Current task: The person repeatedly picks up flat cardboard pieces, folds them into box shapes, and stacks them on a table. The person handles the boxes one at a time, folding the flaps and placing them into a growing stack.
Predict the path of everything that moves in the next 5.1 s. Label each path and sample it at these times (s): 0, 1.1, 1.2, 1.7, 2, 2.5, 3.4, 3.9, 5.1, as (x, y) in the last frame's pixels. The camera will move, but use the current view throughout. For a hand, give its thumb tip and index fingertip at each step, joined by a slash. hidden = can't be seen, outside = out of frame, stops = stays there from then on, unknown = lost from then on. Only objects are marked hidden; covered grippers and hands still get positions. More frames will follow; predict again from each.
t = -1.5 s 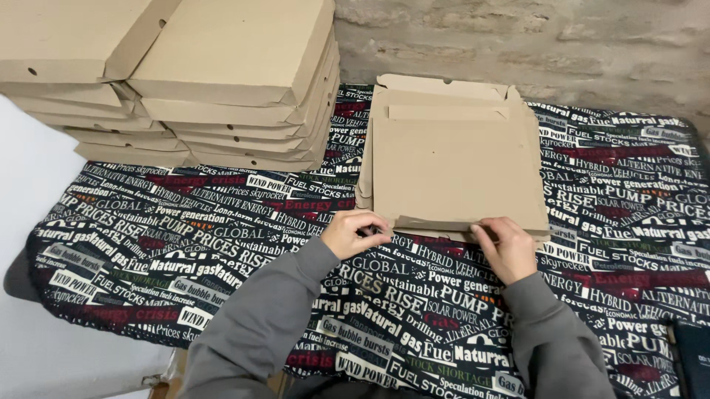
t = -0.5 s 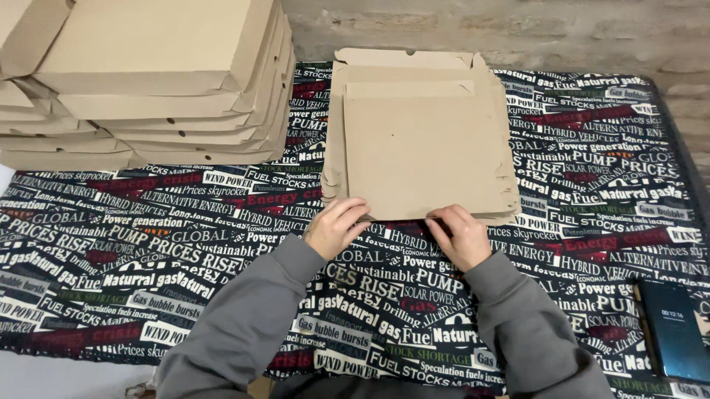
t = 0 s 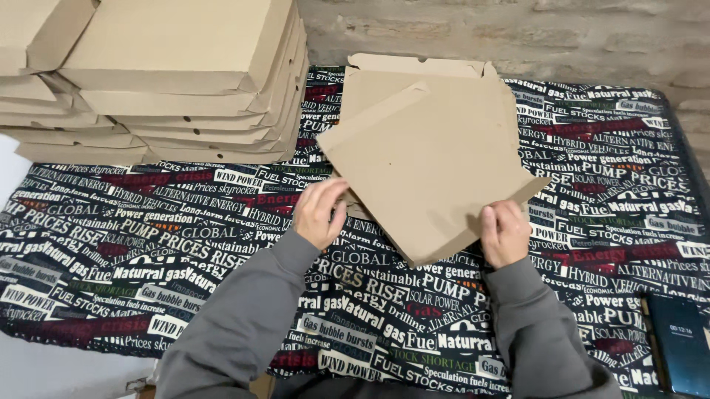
cardboard pizza box lid: (427, 172) (425, 177) (425, 178) (431, 179) (433, 167) (415, 150) (160, 19) stops
cardboard pizza box base with holes: (466, 91) (466, 91) (466, 91) (466, 91) (466, 91) (466, 91) (466, 91) (424, 137) (421, 158)
left hand: (343, 202)/(349, 185) (331, 190)/(337, 178) (329, 189)/(338, 180) (334, 187)/(329, 176) (320, 201)/(322, 160) (315, 180)/(301, 146) (51, 55)/(20, 97) (342, 180)/(341, 179) (365, 228)/(364, 224)
right hand: (489, 206)/(485, 216) (493, 199)/(510, 174) (497, 200)/(514, 177) (513, 205)/(526, 178) (501, 207)/(523, 178) (544, 221)/(508, 175) (490, 202)/(485, 192) (475, 209)/(473, 197) (459, 215)/(461, 211)

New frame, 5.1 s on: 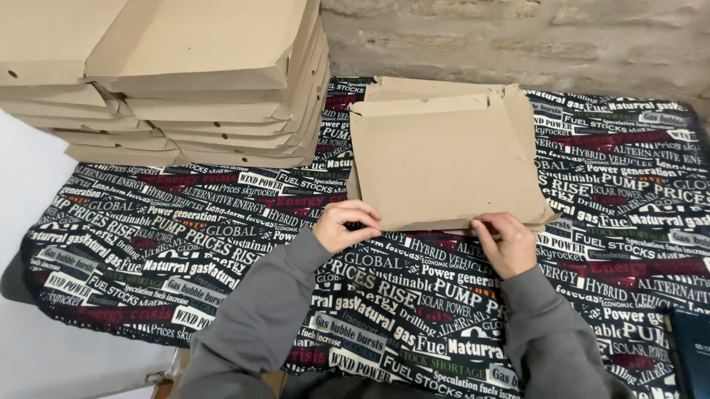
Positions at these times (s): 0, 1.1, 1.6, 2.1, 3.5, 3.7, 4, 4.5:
cardboard pizza box base with holes: (435, 164) (437, 159) (423, 153) (412, 157) (420, 189) (419, 227) (423, 247) (414, 250)
left hand: (380, 232)/(379, 228) (377, 222)/(376, 220) (333, 193)/(331, 190) (399, 239)/(395, 223) (455, 303)/(439, 300) (481, 345)/(458, 345) (416, 258)/(419, 229) (347, 172)/(351, 146)
right hand: (474, 224)/(476, 220) (484, 219)/(494, 201) (494, 225)/(488, 207) (453, 242)/(449, 243) (495, 213)/(523, 193) (513, 213)/(545, 197) (523, 212)/(522, 200) (539, 203)/(537, 202)

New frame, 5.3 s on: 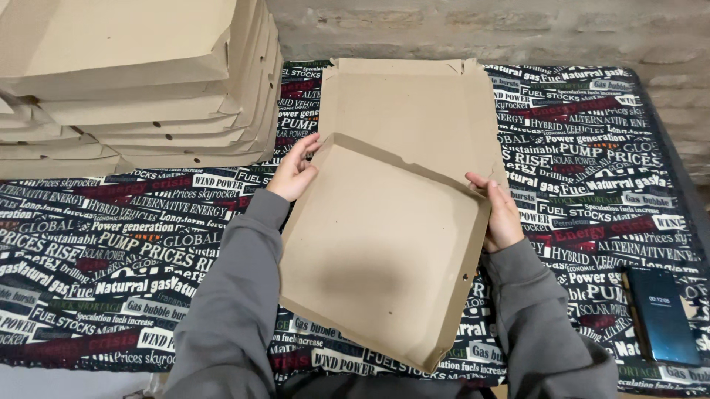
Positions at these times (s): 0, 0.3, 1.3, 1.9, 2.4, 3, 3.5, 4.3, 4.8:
cardboard pizza box lid: (122, 35) (122, 35) (122, 35) (122, 35) (124, 33) (480, 93) (459, 155) (403, 185) (407, 179)
cardboard pizza box base with holes: (383, 246) (383, 249) (378, 218) (396, 191) (400, 189) (404, 258) hidden hidden (461, 92)
left hand: (312, 170)/(317, 134) (314, 172)/(327, 140) (297, 184)/(290, 188) (277, 90)/(257, 69) (207, 46)/(221, 42) (268, 209)/(251, 165) (343, 230)/(331, 223) (330, 236)/(314, 233) (324, 238)/(308, 215)
right hand: (493, 181)/(475, 176) (492, 184)/(474, 174) (481, 188)/(457, 188) (487, 201)/(486, 196) (495, 190)/(495, 191) (534, 246)/(521, 192) (519, 246)/(522, 227) (487, 235)/(491, 231) (495, 243)/(489, 227)

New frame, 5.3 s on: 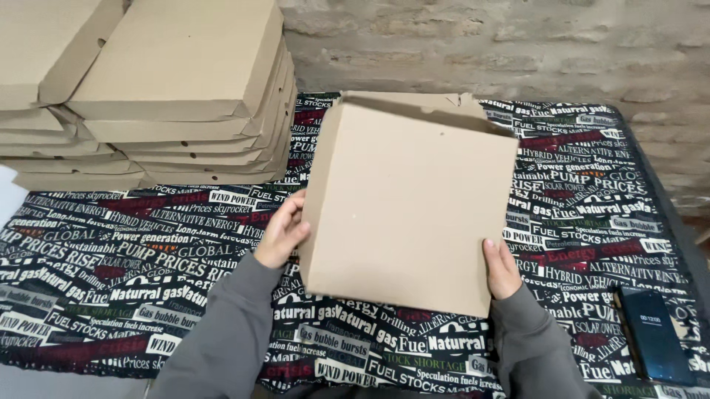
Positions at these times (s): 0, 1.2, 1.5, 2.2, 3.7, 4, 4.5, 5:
cardboard pizza box lid: (408, 206) (382, 266) (412, 228) (435, 214) (442, 228) (414, 188) (390, 164) (390, 159)
left hand: (312, 220)/(317, 205) (291, 182)/(291, 174) (335, 207)/(331, 179) (332, 236)/(349, 214) (390, 277)/(399, 267) (379, 235)/(383, 238) (437, 233)/(451, 219) (407, 229)/(414, 205)
right hand: (479, 237)/(480, 223) (446, 235)/(447, 217) (488, 216)/(497, 202) (510, 220)/(508, 198) (550, 215)/(527, 210) (563, 216)/(533, 213) (468, 207)/(485, 188) (456, 232)/(483, 188)

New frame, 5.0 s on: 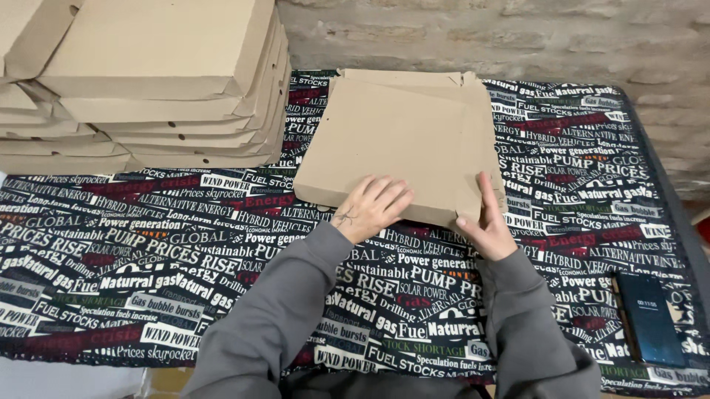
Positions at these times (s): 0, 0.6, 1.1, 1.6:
right hand: (457, 219)/(485, 174) (454, 208)/(469, 183) (449, 213)/(462, 185) (441, 219)/(456, 189)

